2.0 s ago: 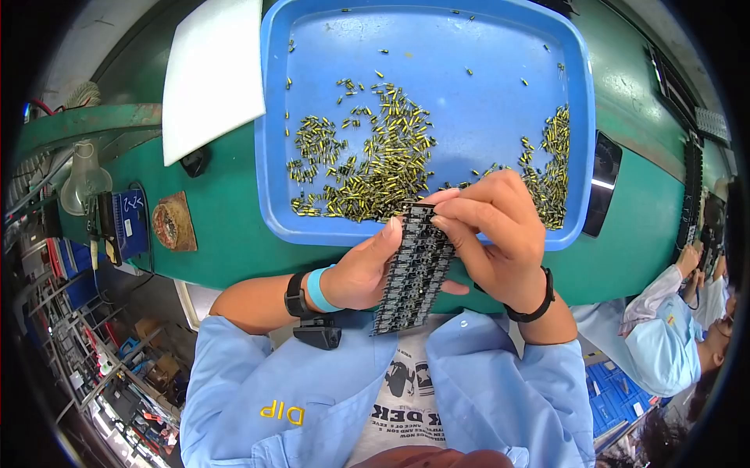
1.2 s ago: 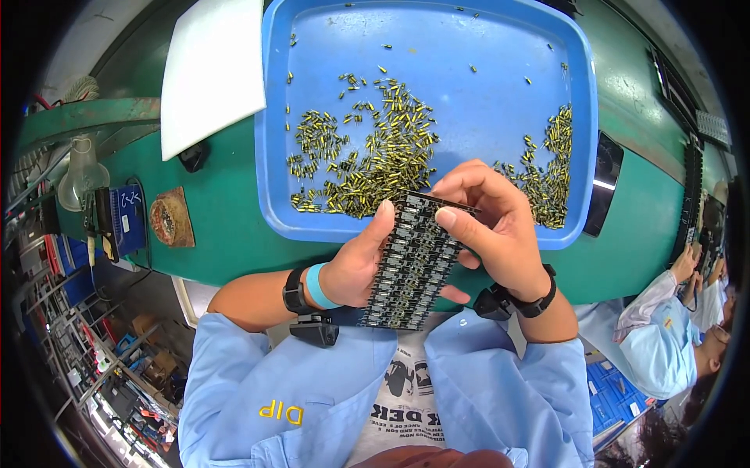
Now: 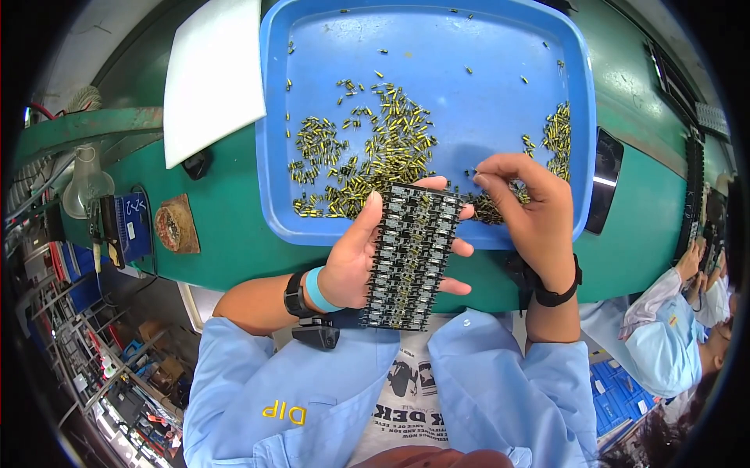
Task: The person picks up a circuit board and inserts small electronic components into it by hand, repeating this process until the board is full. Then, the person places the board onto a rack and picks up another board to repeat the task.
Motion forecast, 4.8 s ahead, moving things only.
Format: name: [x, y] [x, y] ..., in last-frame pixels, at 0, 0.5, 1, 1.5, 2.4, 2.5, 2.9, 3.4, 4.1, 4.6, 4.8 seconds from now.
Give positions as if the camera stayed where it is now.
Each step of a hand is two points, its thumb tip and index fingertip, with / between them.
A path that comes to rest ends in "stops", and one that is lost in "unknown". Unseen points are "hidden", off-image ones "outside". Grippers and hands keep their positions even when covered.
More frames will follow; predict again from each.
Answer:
black circuit board panel: [413, 258] [411, 256] [410, 256] [409, 256] [411, 259] [412, 259] [411, 256] [406, 251] stops
small black and yellow capacitor: [475, 174] [485, 178] [439, 209] [449, 200] [430, 220] [429, 221] hidden hidden hidden hidden hidden
small black and yellow capacitor: hidden hidden hidden hidden hidden hidden hidden hidden [471, 188] [455, 200] [453, 207]
right hand: [486, 185]/[484, 177] [484, 185]/[481, 178] [448, 214]/[444, 204] [457, 205]/[455, 192] [441, 233]/[441, 214] [439, 250]/[440, 216] [438, 242]/[426, 217] [474, 207]/[469, 181] [475, 195]/[474, 188] [460, 209]/[454, 192] [459, 212]/[454, 199]

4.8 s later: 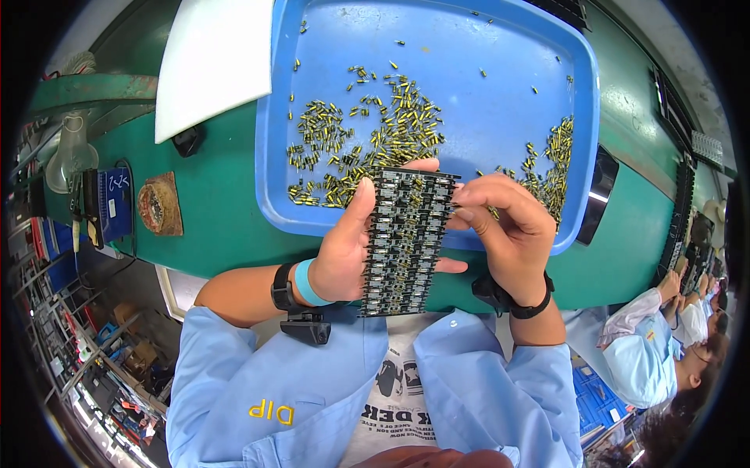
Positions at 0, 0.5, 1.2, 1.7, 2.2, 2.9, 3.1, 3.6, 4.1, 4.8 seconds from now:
small black and yellow capacitor: [455, 206] [445, 210] [431, 221] [421, 225] [416, 223] hidden hidden hidden hidden hidden
left hand: [358, 171]/[429, 158] [356, 171]/[430, 159] [360, 178]/[433, 165] [370, 182]/[439, 169] [374, 183]/[445, 171] [357, 170]/[437, 162] [354, 166]/[433, 156] [352, 164]/[430, 153] [340, 162]/[419, 145] unknown
right hand: [459, 211]/[456, 198] [446, 216]/[448, 202] [436, 226]/[444, 213] [432, 229]/[431, 219] [434, 243]/[424, 224] [430, 239]/[418, 221] [433, 239]/[420, 219] [464, 209]/[458, 193] [473, 191]/[478, 177] [475, 193]/[474, 182]

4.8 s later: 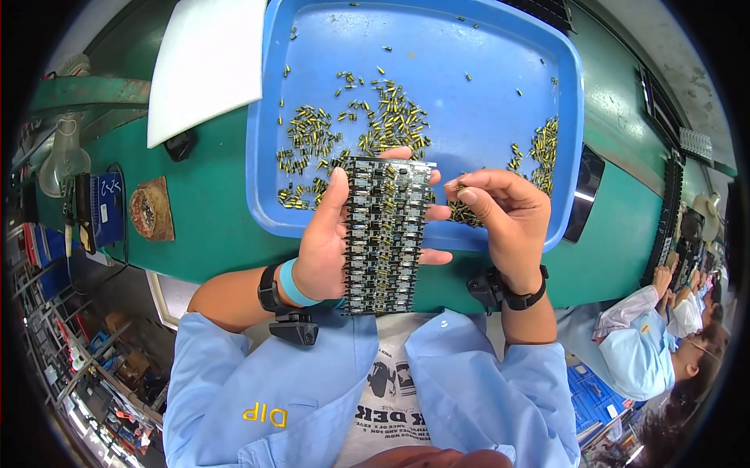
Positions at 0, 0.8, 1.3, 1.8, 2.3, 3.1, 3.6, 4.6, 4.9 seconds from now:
small black and yellow capacitor: [458, 188] [405, 234] [406, 235] hidden hidden hidden hidden hidden hidden
small black and yellow capacitor: hidden hidden hidden hidden hidden [453, 191] [447, 197] [399, 241] [397, 239]
right hand: [462, 194]/[461, 183] [419, 235]/[411, 224] [422, 242]/[410, 229] [422, 248]/[401, 229] [445, 207]/[439, 198] [454, 198]/[453, 184] [448, 202]/[444, 191] [416, 246]/[402, 236] [413, 250]/[397, 239]

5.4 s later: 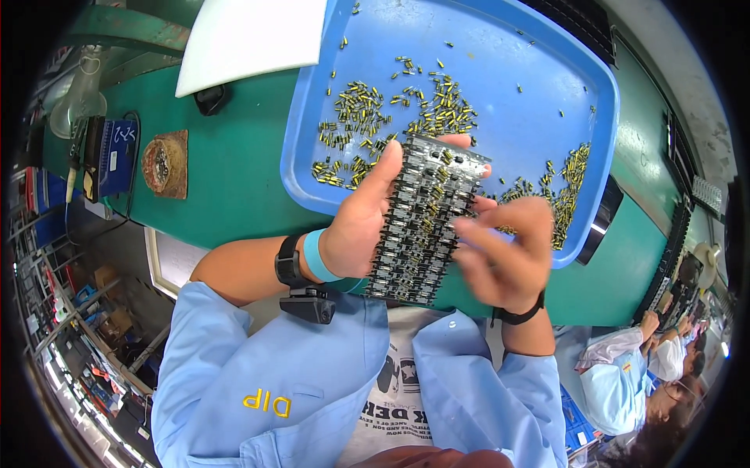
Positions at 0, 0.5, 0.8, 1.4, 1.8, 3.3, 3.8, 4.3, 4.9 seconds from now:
black circuit board panel: [424, 220] [421, 219] [418, 219] [420, 219] hidden [423, 218] [424, 218] [425, 218] [418, 200]
small black and yellow capacitor: hidden hidden [490, 190] [492, 191] [498, 194] [433, 237] [436, 238] hidden hidden
right hand: [461, 242]/[462, 220] [479, 210]/[473, 192] [495, 197]/[498, 190] [497, 195]/[496, 178] [508, 192]/[505, 177] [433, 244]/[439, 233] [433, 244]/[439, 234] [437, 254]/[433, 236] [471, 222]/[475, 198]

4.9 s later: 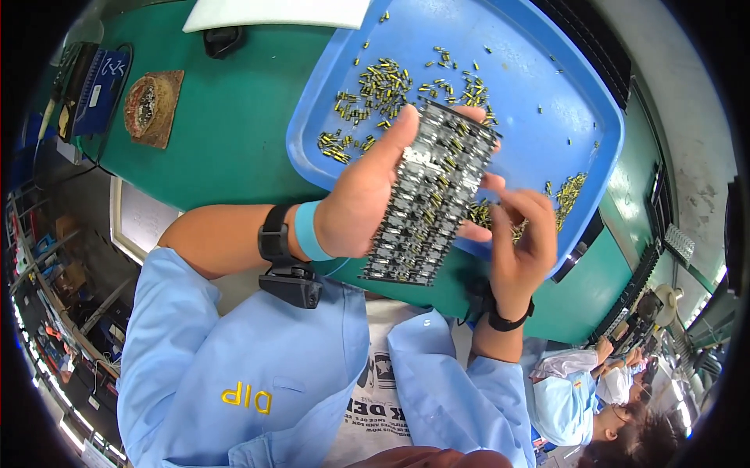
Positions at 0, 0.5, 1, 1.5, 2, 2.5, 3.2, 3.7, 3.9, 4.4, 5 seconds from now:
small black and yellow capacitor: hidden [478, 203] [497, 209] [434, 246] [430, 235] [427, 233] hidden hidden hidden hidden hidden
right hand: [469, 225]/[480, 203] [480, 212]/[482, 202] [498, 213]/[501, 202] [448, 244]/[449, 241] [437, 239]/[436, 231] [440, 250]/[429, 231] [432, 251]/[419, 240] [443, 250]/[435, 241] [492, 238]/[509, 223] [432, 251]/[431, 238] [480, 218]/[495, 203]

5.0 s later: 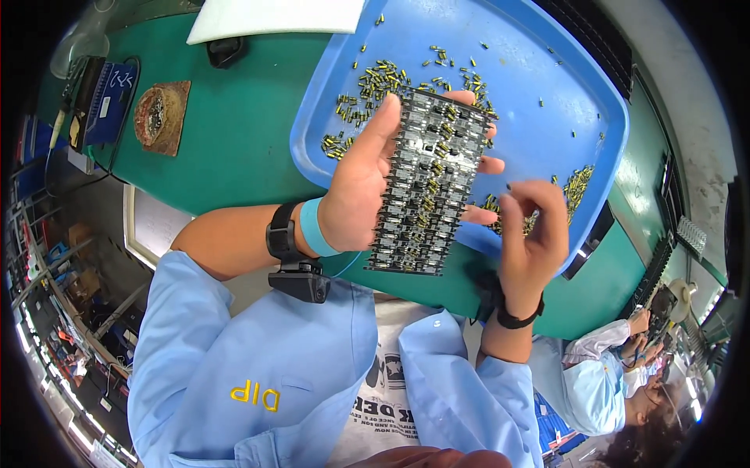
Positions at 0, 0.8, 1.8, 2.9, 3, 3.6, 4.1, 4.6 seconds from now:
small black and yellow capacitor: hidden [497, 186] [438, 233] [422, 232] [424, 231] [426, 229] [424, 230] hidden
left hand: [385, 91]/[470, 98] [387, 99]/[461, 94] [401, 102]/[474, 110] [410, 110]/[474, 115] [410, 109]/[476, 117] [414, 104]/[486, 124] [411, 104]/[481, 117] [404, 97]/[480, 119]
right hand: [484, 214]/[498, 198] [499, 194]/[499, 182] [447, 237]/[453, 230] [431, 237]/[430, 226] [432, 238]/[431, 226] [436, 235]/[436, 225] [435, 237]/[434, 226] [435, 244]/[431, 230]

